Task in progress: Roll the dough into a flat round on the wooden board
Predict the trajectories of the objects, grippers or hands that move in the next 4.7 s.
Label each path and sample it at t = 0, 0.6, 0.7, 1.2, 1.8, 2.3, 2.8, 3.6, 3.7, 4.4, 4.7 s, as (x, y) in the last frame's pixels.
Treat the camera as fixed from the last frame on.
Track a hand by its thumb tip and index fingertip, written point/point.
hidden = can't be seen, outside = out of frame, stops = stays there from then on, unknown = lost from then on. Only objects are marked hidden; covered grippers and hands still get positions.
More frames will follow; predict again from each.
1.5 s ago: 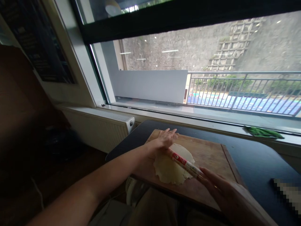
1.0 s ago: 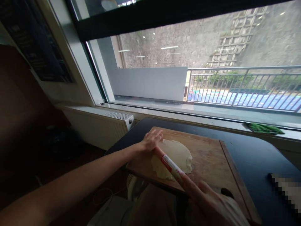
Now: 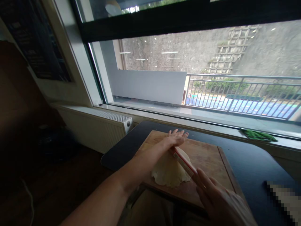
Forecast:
wooden rolling pin with red label: (185, 162) (183, 162) (183, 162) (182, 165) (176, 168) (180, 155) (156, 152) (150, 153) (153, 155) (157, 154) (150, 154)
left hand: (188, 136)/(186, 134) (184, 138)/(183, 134) (185, 138)/(184, 134) (179, 139)/(178, 134) (176, 141)/(174, 135) (173, 151)/(170, 152) (141, 162)/(144, 154) (137, 166)/(140, 155) (139, 166)/(142, 154) (140, 166)/(143, 154) (137, 165)/(139, 154)
right hand: (204, 188)/(194, 170) (202, 188)/(192, 169) (202, 189)/(192, 169) (202, 194)/(190, 174) (196, 196)/(183, 177) (197, 168)/(191, 159) (164, 135)/(164, 136) (153, 133)/(155, 129) (160, 138)/(160, 134) (165, 141)/(165, 137) (158, 135)/(159, 133)

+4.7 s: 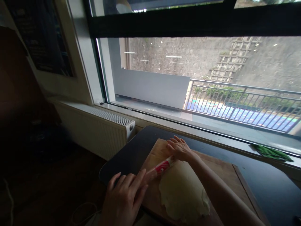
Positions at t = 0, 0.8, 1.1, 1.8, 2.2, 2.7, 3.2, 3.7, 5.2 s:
wooden rolling pin with red label: (159, 169) (159, 164) (169, 172) (173, 169) (166, 159) (180, 167) (182, 172) (180, 156) (220, 194)
flat round of pale dough: (183, 190) (183, 190) (183, 190) (183, 190) (183, 190) (183, 190) (183, 190) (183, 190) (176, 186)
left hand: (145, 185)/(147, 171) (142, 180)/(145, 167) (152, 177)/(157, 165) (163, 170)/(168, 160) (162, 163)/(166, 154) (179, 170)/(186, 162) (181, 175)/(185, 165) (177, 165)/(177, 163) (165, 160)/(166, 156)
right hand: (167, 145)/(167, 143) (165, 142)/(167, 141) (191, 173)/(189, 159) (195, 176)/(192, 161) (181, 147)/(179, 146) (197, 161)/(193, 154) (200, 193)/(199, 174) (197, 155)/(195, 159) (187, 168)/(187, 169)

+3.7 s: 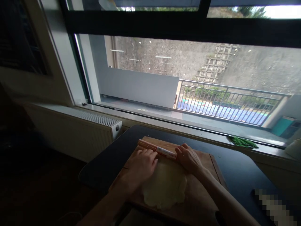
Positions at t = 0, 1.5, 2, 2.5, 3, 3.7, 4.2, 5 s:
wooden rolling pin with red label: (163, 151) (195, 180) (193, 173) (192, 169) (191, 171) (189, 170) (191, 166) (194, 164)
flat round of pale dough: (164, 182) (158, 179) (158, 179) (160, 178) (160, 181) (160, 182) (161, 178) (167, 174)
left hand: (159, 159)/(160, 158) (148, 157)/(150, 153) (147, 156)/(148, 149) (150, 155)/(151, 157) (149, 157)/(150, 146) (148, 157)/(151, 148) (148, 156)/(151, 149) (152, 158)/(150, 144)
right hand: (178, 149)/(178, 153) (167, 161)/(169, 163) (163, 153)/(165, 151) (164, 149)/(166, 150) (162, 150)/(164, 150) (164, 150)/(165, 146) (168, 154)/(170, 150) (164, 143)/(165, 145)

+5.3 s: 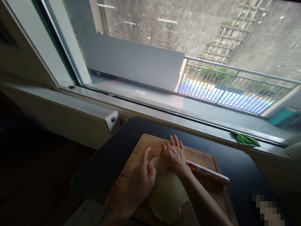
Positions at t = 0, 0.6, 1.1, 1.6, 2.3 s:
wooden rolling pin with red label: (194, 168) (194, 175) (204, 171) (204, 174) (203, 177)
flat round of pale dough: (167, 190) (161, 193) (164, 185) (169, 184) (168, 184)
left hand: (151, 166)/(149, 149) (152, 166)/(150, 150) (158, 158)/(157, 147) (157, 165)/(153, 148) (156, 166)/(153, 149)
right hand: (163, 149)/(165, 145) (161, 154)/(164, 144) (176, 149)/(176, 153) (174, 146)/(174, 146) (171, 150)/(172, 145)

